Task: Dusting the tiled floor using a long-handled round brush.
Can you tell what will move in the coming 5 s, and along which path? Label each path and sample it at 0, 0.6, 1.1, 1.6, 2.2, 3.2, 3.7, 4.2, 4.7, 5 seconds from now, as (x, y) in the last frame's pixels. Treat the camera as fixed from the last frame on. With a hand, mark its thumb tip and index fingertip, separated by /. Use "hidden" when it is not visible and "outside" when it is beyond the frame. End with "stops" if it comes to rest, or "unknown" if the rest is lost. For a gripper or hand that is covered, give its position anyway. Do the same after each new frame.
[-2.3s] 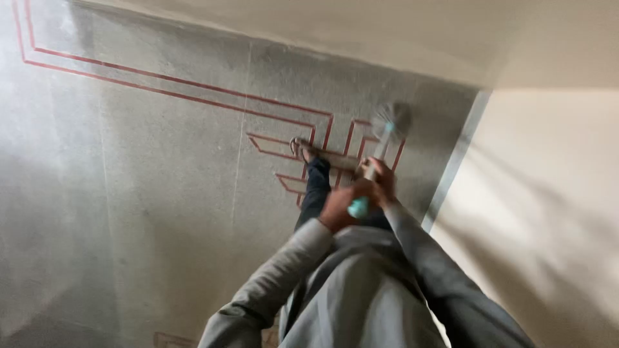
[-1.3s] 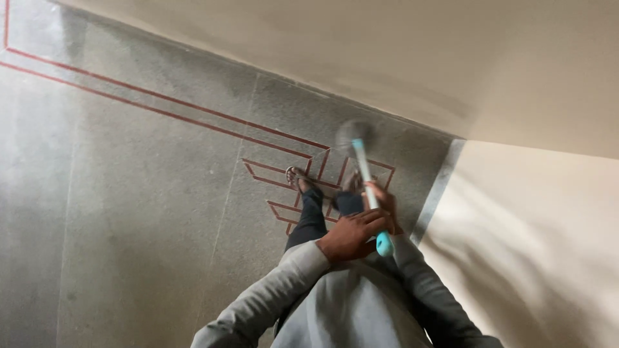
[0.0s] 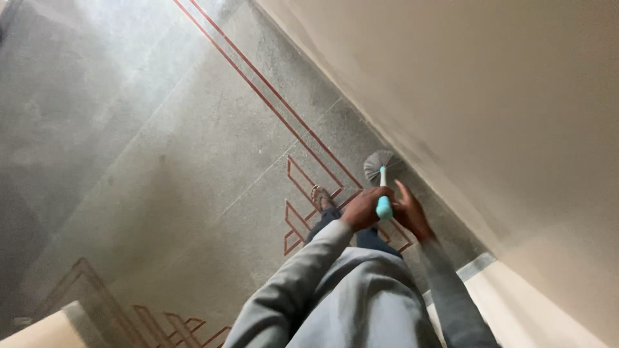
long-handled round brush with white and turquoise handle: (383, 181) (381, 183) (309, 144) (326, 129) (270, 151) (326, 127) (251, 157) (280, 112) (329, 101) (262, 121)
left hand: (393, 208)/(392, 198) (414, 208)/(412, 204) (346, 165)/(345, 161) (363, 148)/(357, 144) (310, 167)/(308, 160) (369, 145)/(370, 138) (293, 162)/(289, 161) (324, 118)/(321, 122) (365, 108)/(362, 102) (302, 122)/(304, 120)
right hand: (384, 202)/(398, 181) (397, 224)/(406, 210) (338, 170)/(336, 159) (336, 160)/(334, 146) (314, 160)/(312, 152) (341, 127)/(344, 130) (288, 150)/(284, 146) (300, 112)/(299, 110) (381, 93)/(378, 100) (292, 100)/(291, 103)

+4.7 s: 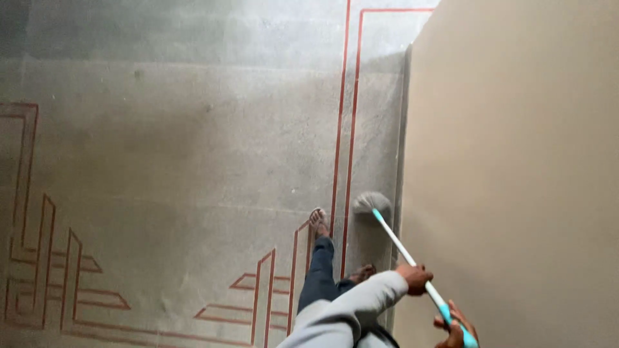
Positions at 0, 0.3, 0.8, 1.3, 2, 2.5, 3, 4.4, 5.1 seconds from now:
long-handled round brush with white and turquoise handle: (404, 252) (342, 213) (307, 187) (392, 193) (350, 164) (324, 148) (408, 158) (278, 113) (416, 115)
left hand: (426, 291)/(427, 282) (368, 241)/(370, 240) (347, 213)/(337, 210) (419, 234)/(419, 226) (372, 187)/(368, 184) (349, 168)/(342, 160) (432, 194)/(430, 188) (304, 134)/(306, 125) (439, 156)/(441, 144)
right hand: (459, 319)/(449, 314) (400, 266)/(393, 259) (361, 242)/(359, 231) (435, 240)/(432, 233) (390, 191)/(387, 185) (381, 174)/(378, 166) (463, 185)/(460, 179) (327, 124)/(325, 118) (465, 137)/(458, 138)

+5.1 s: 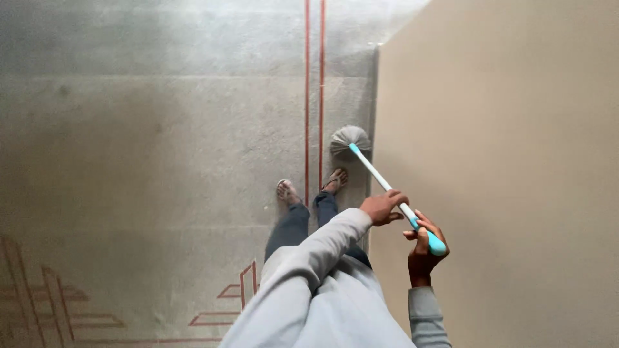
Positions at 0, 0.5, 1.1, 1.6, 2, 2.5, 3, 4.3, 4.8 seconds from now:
long-handled round brush with white and turquoise handle: (381, 180) (368, 179) (270, 152) (250, 139) (342, 120) (382, 121) (323, 104) (380, 74) (388, 67)
left hand: (403, 218)/(405, 204) (389, 209)/(390, 205) (309, 174)/(309, 170) (278, 156)/(279, 149) (360, 150)/(362, 143) (395, 152)/(398, 144) (348, 140)/(350, 130) (388, 130)/(396, 109) (409, 113)/(400, 107)
right hand: (425, 230)/(419, 224) (406, 233)/(399, 229) (311, 186)/(306, 186) (287, 173)/(281, 168) (388, 172)/(385, 170) (418, 157)/(413, 154) (371, 139)/(363, 137) (410, 109)/(406, 108) (417, 94)/(411, 94)

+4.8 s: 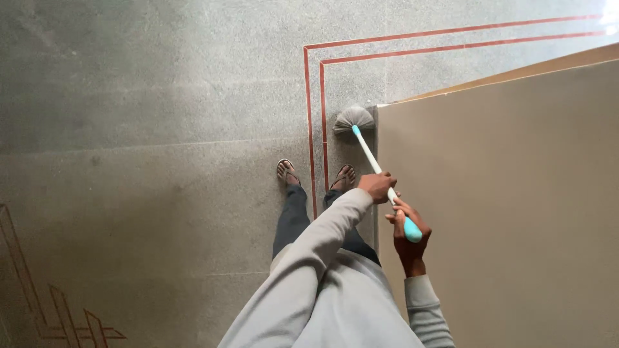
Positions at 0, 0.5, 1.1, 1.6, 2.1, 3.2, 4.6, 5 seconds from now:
long-handled round brush with white and turquoise handle: (374, 164) (302, 159) (225, 164) (360, 137) (374, 127) (273, 96) (368, 87) (367, 78)
left hand: (400, 197)/(391, 188) (335, 183)/(334, 177) (266, 170)/(257, 163) (381, 171)/(377, 159) (397, 165)/(394, 155) (310, 127)/(305, 122) (378, 125)/(380, 124) (389, 123)/(378, 120)
right hand: (399, 209)/(394, 206) (346, 190)/(339, 189) (263, 193)/(263, 183) (379, 178)/(381, 173) (408, 172)/(403, 167) (276, 116)/(275, 116) (404, 127)/(399, 124) (398, 106)/(393, 105)

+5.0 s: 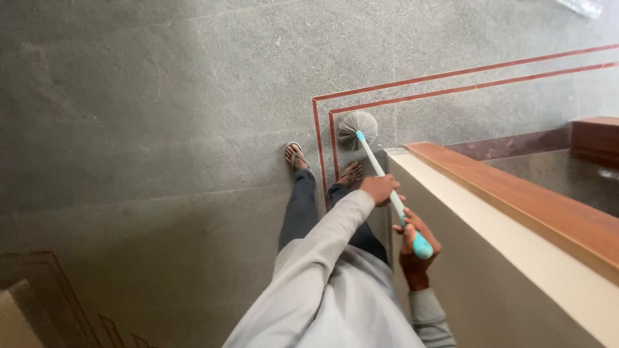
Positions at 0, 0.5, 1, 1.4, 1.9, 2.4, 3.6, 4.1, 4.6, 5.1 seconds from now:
long-handled round brush with white and turquoise handle: (378, 169) (236, 157) (242, 204) (272, 239) (214, 205) (197, 220) (144, 210) (168, 285) (233, 297) (152, 248)
left hand: (402, 200)/(392, 193) (279, 170)/(273, 171) (266, 191)/(266, 202) (286, 212)/(275, 215) (237, 168)/(231, 167) (209, 171)/(214, 176) (162, 169)/(156, 173) (181, 234)/(174, 239) (234, 258)/(238, 266) (158, 204)/(155, 209)
right hand: (411, 224)/(406, 219) (283, 198)/(282, 185) (230, 207)/(223, 199) (266, 236)/(265, 235) (215, 185)/(205, 184) (198, 215)/(184, 210) (119, 211)/(115, 211) (135, 305)/(131, 310) (207, 311)/(208, 315) (113, 263)/(110, 266)

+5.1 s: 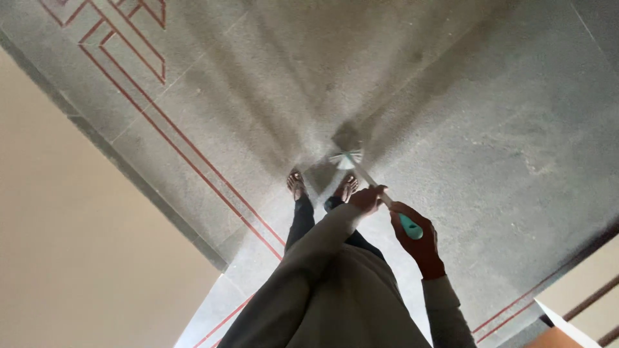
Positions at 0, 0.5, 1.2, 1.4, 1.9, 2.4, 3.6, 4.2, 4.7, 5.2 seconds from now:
long-handled round brush with white and turquoise handle: (368, 180) (363, 180) (235, 155) (263, 144) (362, 155) (293, 142) (372, 95) (281, 59) (166, 62) (266, 40)
left hand: (384, 201)/(385, 188) (371, 191)/(370, 180) (278, 171)/(265, 162) (297, 151)/(289, 142) (392, 186)/(387, 177) (327, 153)/(320, 144) (395, 131)/(394, 117) (300, 88)/(300, 77) (228, 96)/(204, 76) (306, 66)/(302, 60)
right hand: (391, 216)/(393, 206) (377, 201)/(378, 190) (270, 178)/(261, 162) (303, 161)/(301, 147) (392, 195)/(397, 179) (313, 158)/(310, 148) (410, 120)/(410, 106) (274, 78)/(264, 69) (195, 79)/(187, 71) (280, 41)/(278, 31)

